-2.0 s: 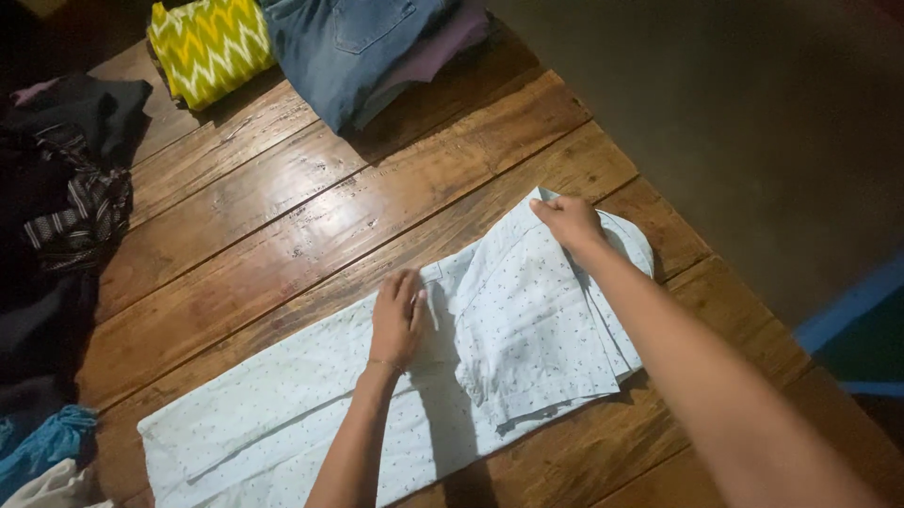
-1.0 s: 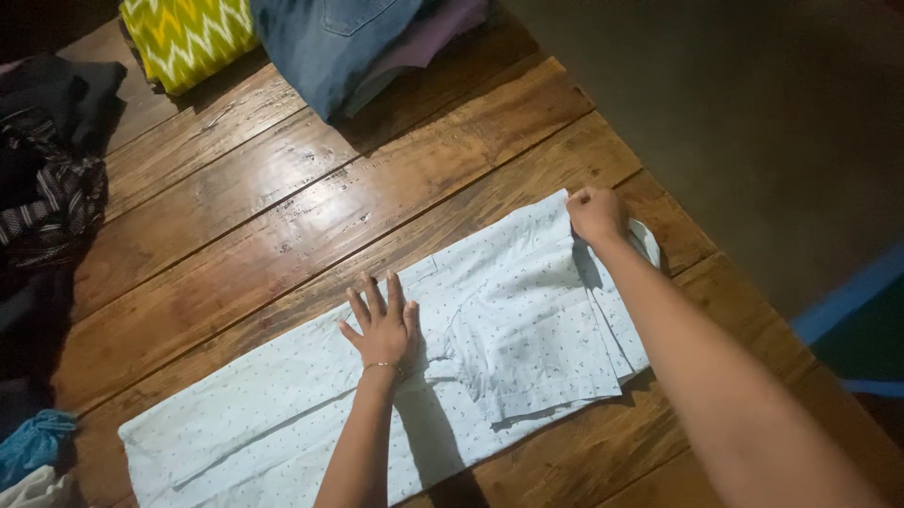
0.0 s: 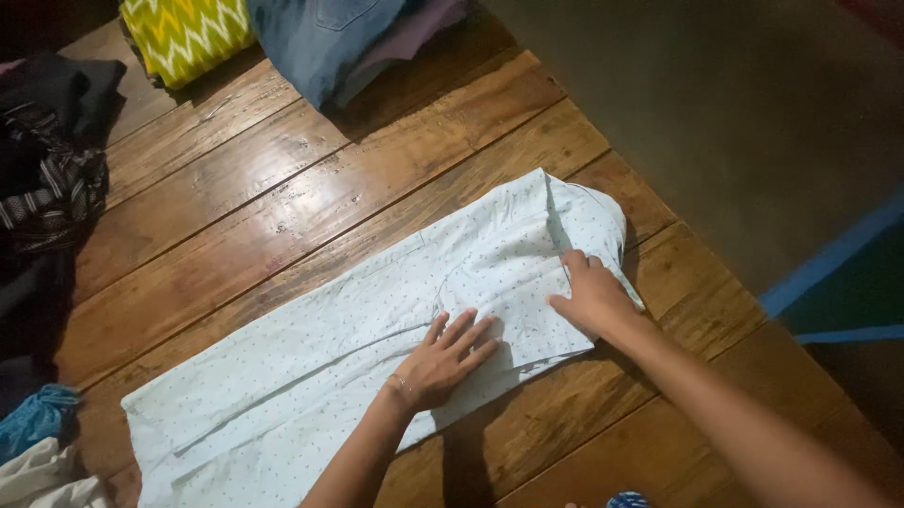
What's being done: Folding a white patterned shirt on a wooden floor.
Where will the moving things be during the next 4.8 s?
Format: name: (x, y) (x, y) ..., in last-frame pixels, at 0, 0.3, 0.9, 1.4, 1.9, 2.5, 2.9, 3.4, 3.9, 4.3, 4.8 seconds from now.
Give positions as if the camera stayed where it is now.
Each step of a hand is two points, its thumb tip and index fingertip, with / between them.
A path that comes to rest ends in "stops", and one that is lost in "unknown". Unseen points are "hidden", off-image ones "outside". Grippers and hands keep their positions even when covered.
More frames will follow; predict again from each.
white patterned shirt: (388, 350) (388, 349) (384, 350) (407, 350) (412, 347) (381, 351) (380, 350) (385, 341) (409, 342) (437, 325) (446, 318)
left hand: (461, 371)/(494, 339) (475, 354)/(492, 329) (461, 361)/(481, 341) (428, 286)/(439, 298) (434, 285)/(434, 288) (431, 303)/(431, 262) (451, 304)/(434, 257) (458, 304)/(438, 268) (400, 348)/(383, 309) (216, 442)/(201, 422) (202, 422)/(194, 432)
right hand: (549, 298)/(568, 257) (554, 312)/(571, 270) (580, 307)/(549, 304) (556, 295)/(551, 288) (528, 245)/(551, 246) (548, 258)/(516, 222) (556, 252)/(520, 217) (481, 272)/(475, 233) (484, 270)/(473, 234) (390, 395)/(367, 349) outside/(274, 498)

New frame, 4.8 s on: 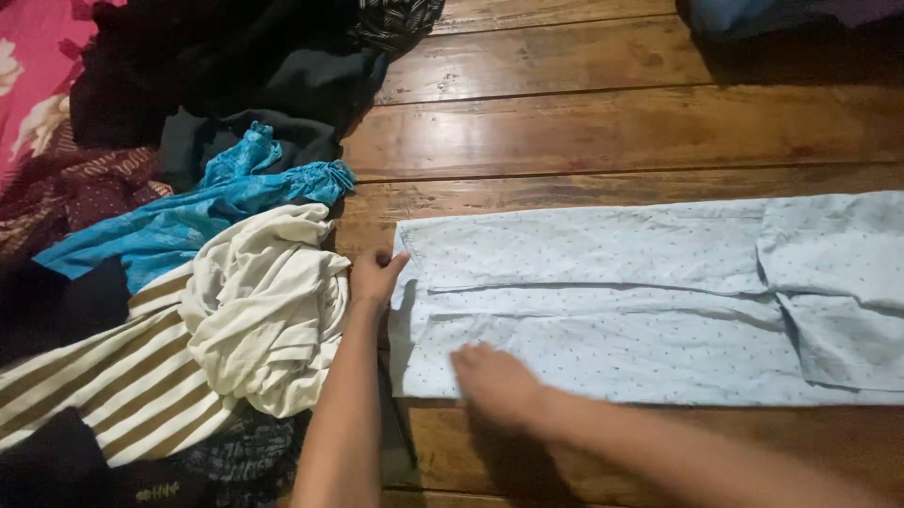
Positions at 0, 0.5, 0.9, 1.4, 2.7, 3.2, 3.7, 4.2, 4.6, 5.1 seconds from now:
white patterned shirt: (678, 301) (682, 300) (689, 295) (767, 299) (789, 310) (791, 305) (788, 301) (787, 300) stops
left hand: (406, 255)/(389, 258) (423, 247)/(406, 235) (451, 206)/(447, 179) (632, 198)/(627, 193) (570, 324)/(563, 307) (559, 331)/(565, 321) (562, 299)/(579, 287) (573, 311)/(574, 288) (526, 301)/(542, 291) (534, 308)/(539, 287)
right hand: (469, 407)/(456, 357) (422, 424)/(426, 375) (447, 374)/(441, 344) (640, 382)/(667, 347) (658, 340)/(687, 318) (689, 370)/(667, 338) (665, 350)/(654, 340) (655, 365)/(644, 349) (680, 380)/(663, 377) (675, 359)/(662, 328)

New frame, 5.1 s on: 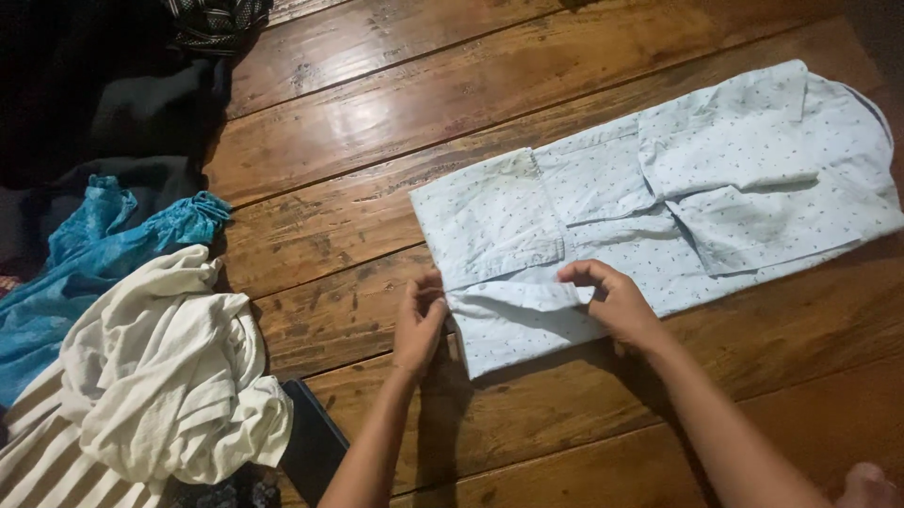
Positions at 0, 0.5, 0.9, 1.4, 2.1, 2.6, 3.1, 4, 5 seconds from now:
white patterned shirt: (650, 216) (647, 214) (655, 216) (658, 213) (659, 217) (658, 217) (658, 217) (556, 229) (545, 235)
left hand: (440, 301)/(439, 278) (494, 269)/(498, 255) (460, 227)/(452, 237) (467, 246)/(455, 249) (449, 306)/(441, 306) (458, 292)/(442, 292) (457, 292)/(446, 276) (456, 246)/(458, 209) (483, 311)/(485, 271)
right hand: (579, 306)/(560, 281) (552, 292)/(550, 279) (555, 252)/(557, 263) (560, 237)/(559, 236) (557, 244)/(573, 236) (542, 253)/(569, 233) (566, 235)/(576, 225) (579, 225)/(498, 227) (562, 230)/(564, 224)

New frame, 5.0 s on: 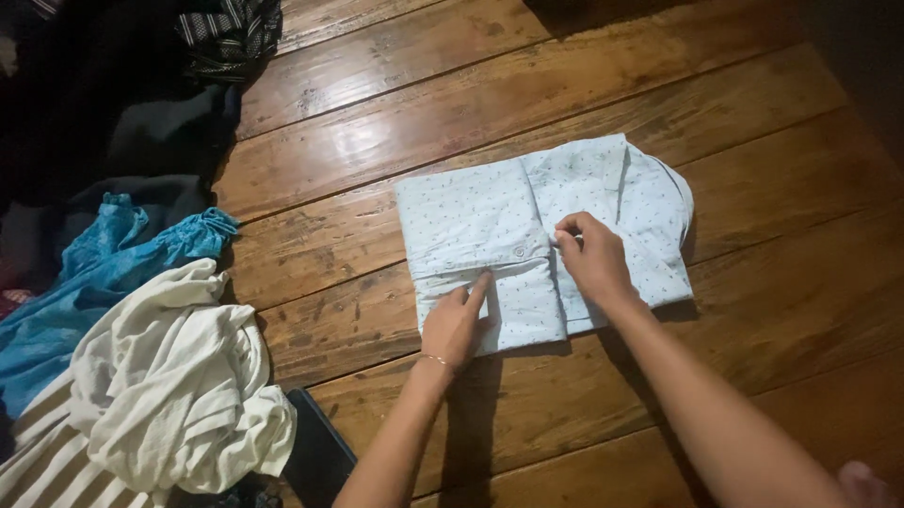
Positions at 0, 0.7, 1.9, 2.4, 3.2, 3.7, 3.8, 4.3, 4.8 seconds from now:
white patterned shirt: (540, 243) (549, 222) (524, 236) (420, 122) (465, 252) (475, 264) (487, 283) (466, 293) (461, 299)
left hand: (481, 318)/(482, 279) (476, 254)/(457, 219) (447, 201)/(445, 207) (468, 166)/(462, 158) (426, 314)/(394, 306) (419, 364)/(410, 357) (426, 390)/(412, 370) (354, 274)/(361, 294) (348, 282)/(343, 285)
right hand: (555, 238)/(557, 232) (604, 234)/(596, 170) (556, 275)/(589, 235) (598, 198)/(573, 203) (568, 272)/(572, 270) (590, 303)/(597, 296) (602, 319)/(611, 311) (519, 192)/(524, 207) (502, 203)/(500, 185)

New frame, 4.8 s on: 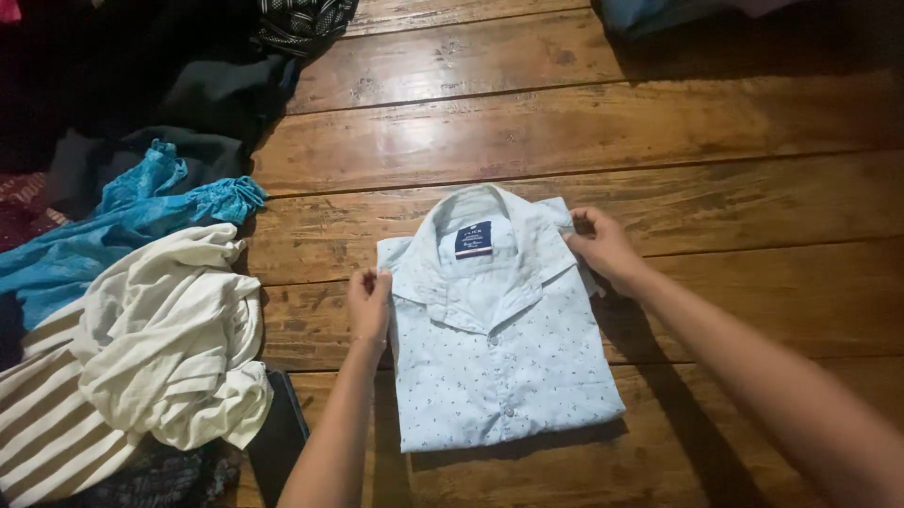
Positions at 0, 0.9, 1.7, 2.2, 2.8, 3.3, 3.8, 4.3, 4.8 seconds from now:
white patterned shirt: (494, 322) (499, 326) (501, 349) (507, 361) (499, 360) (502, 358) (502, 356) (507, 359) (504, 351)
left hand: (387, 273)/(381, 274) (392, 274)/(382, 266) (530, 255)/(554, 246) (524, 274)/(539, 275) (529, 270)/(545, 274) (532, 270)/(549, 273) (548, 259)/(564, 259) (558, 260)/(572, 256) (557, 286)/(559, 241)
right hand: (564, 237)/(566, 218) (566, 259)/(571, 252) (583, 293)/(574, 268) (552, 293)/(552, 299) (556, 306)/(552, 302) (553, 274)/(544, 291) (547, 320)/(539, 307) (549, 346)/(546, 337) (574, 281)/(568, 282)

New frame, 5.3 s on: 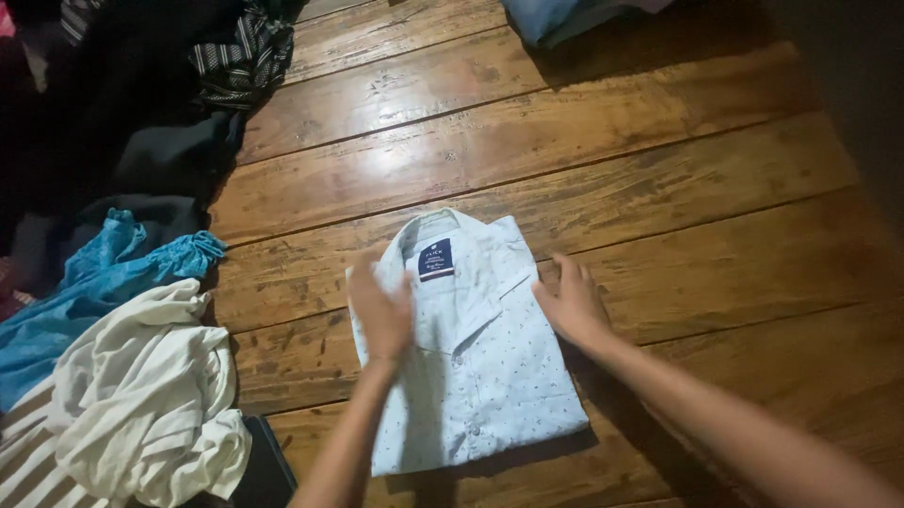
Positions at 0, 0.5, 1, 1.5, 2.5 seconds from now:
white patterned shirt: (466, 343) (465, 342) (451, 276) (693, 56) outside
left hand: (412, 279)/(375, 258) (385, 331)/(386, 328) (334, 257)/(339, 251) outside outside
right hand: (537, 286)/(559, 256) (519, 327)/(516, 304) (543, 261)/(536, 181) outside outside

